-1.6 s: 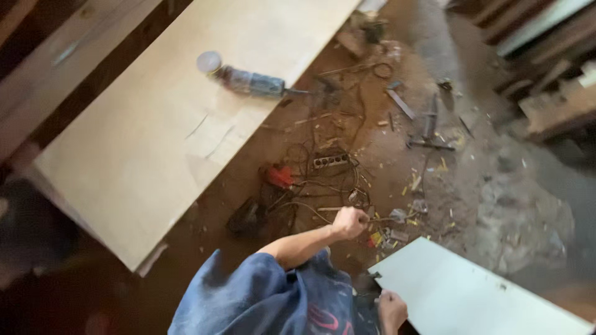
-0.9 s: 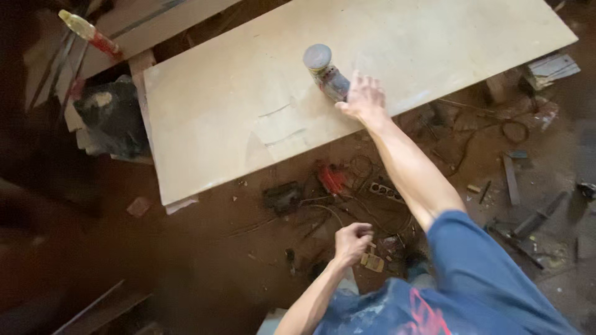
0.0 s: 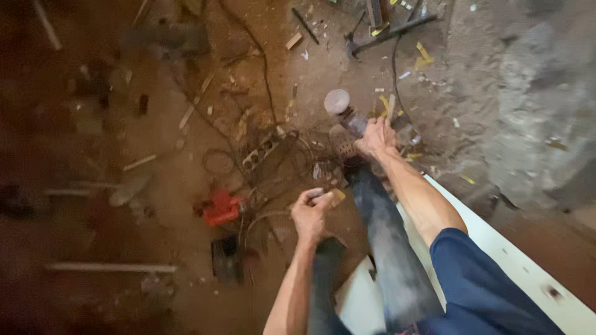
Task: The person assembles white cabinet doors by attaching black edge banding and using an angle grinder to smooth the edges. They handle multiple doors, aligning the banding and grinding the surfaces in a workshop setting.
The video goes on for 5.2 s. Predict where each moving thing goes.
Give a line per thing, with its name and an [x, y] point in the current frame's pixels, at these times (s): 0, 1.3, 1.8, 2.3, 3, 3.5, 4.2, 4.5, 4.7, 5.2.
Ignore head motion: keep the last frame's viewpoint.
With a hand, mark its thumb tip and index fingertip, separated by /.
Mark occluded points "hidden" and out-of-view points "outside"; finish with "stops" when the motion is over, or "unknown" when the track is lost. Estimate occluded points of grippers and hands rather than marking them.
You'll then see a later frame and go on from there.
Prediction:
angle grinder: [359, 127] hidden hidden hidden [359, 115] stops
left hand: [327, 196]/[322, 192] outside unknown
right hand: [358, 143]/[374, 121] outside unknown

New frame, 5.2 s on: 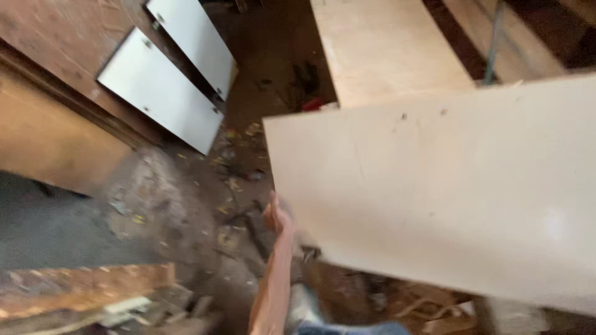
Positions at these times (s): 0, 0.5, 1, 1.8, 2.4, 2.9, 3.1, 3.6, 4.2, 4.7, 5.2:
white cabinet door with bare wooden edges: [447, 191] [352, 138] [330, 90] [338, 67] [338, 62] [350, 81] [352, 72] [352, 70] [334, 63] stops
left hand: [270, 192]/[280, 203] [151, 116]/[173, 123] [158, 35]/[175, 46] outside outside outside outside outside outside [253, 6]/[255, 10] outside
right hand: [557, 275]/[551, 282] [471, 215]/[463, 221] [412, 169]/[410, 170] [321, 103]/[322, 100] [312, 94]/[308, 88] [308, 93]/[303, 91] [313, 92]/[309, 92] [316, 87]/[312, 91] [309, 36]/[308, 40] outside outside

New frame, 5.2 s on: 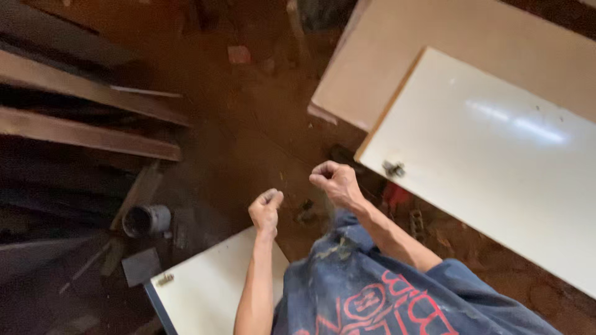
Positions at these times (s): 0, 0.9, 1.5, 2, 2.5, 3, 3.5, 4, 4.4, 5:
black edge banding strip: hidden outside outside outside outside outside outside [290, 139] [289, 242] [354, 276]
left hand: [281, 195]/[276, 192] [248, 13]/[252, 24] outside outside outside outside outside [245, 58]/[255, 57] [257, 123]/[266, 123] [304, 169]/[317, 166]
right hand: [314, 178]/[317, 176] [269, 10]/[269, 14] outside outside outside outside outside [276, 99]/[292, 116] [277, 186]/[276, 195] [341, 233]/[346, 239]

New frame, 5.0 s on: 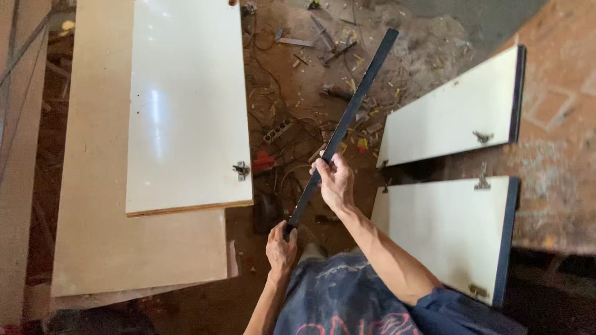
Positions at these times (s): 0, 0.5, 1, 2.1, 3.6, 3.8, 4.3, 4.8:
black edge banding strip: [340, 132] [322, 75] [341, 27] [263, 49] [275, 119] [274, 118] [271, 53] [241, 30]
left hand: [294, 228]/[284, 220] [306, 157]/[295, 150] [328, 107]/[320, 102] [294, 130]/[302, 127] [267, 137]/[279, 156] [266, 138]/[278, 156] [277, 130]/[290, 146] [245, 25]/[233, 32]
right hand: [318, 160]/[319, 154] [307, 115]/[303, 114] [347, 8]/[344, 11] [256, 5]/[248, 6] [271, 8]/[278, 14] [268, 3]/[276, 9] outside [215, 12]/[214, 25]

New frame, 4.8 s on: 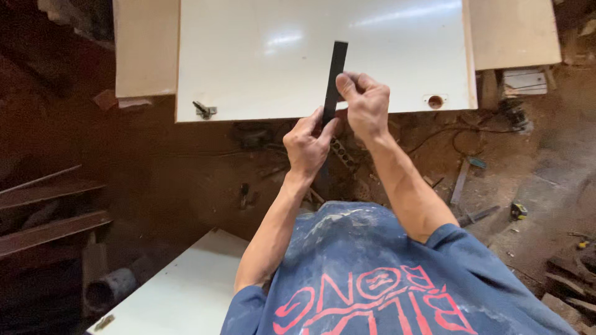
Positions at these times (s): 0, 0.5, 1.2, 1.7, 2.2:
black edge banding strip: [329, 114] [288, 105] [304, 147] [285, 146] [283, 140]
left hand: [335, 119]/[322, 102] [276, 97]/[275, 96] [252, 138]/[254, 141] [231, 134]/[235, 133] [209, 136]/[209, 136]
right hand: [340, 78]/[338, 77] [336, 133]/[328, 149] [363, 134]/[358, 137] [347, 148]/[345, 146] [367, 139]/[363, 139]

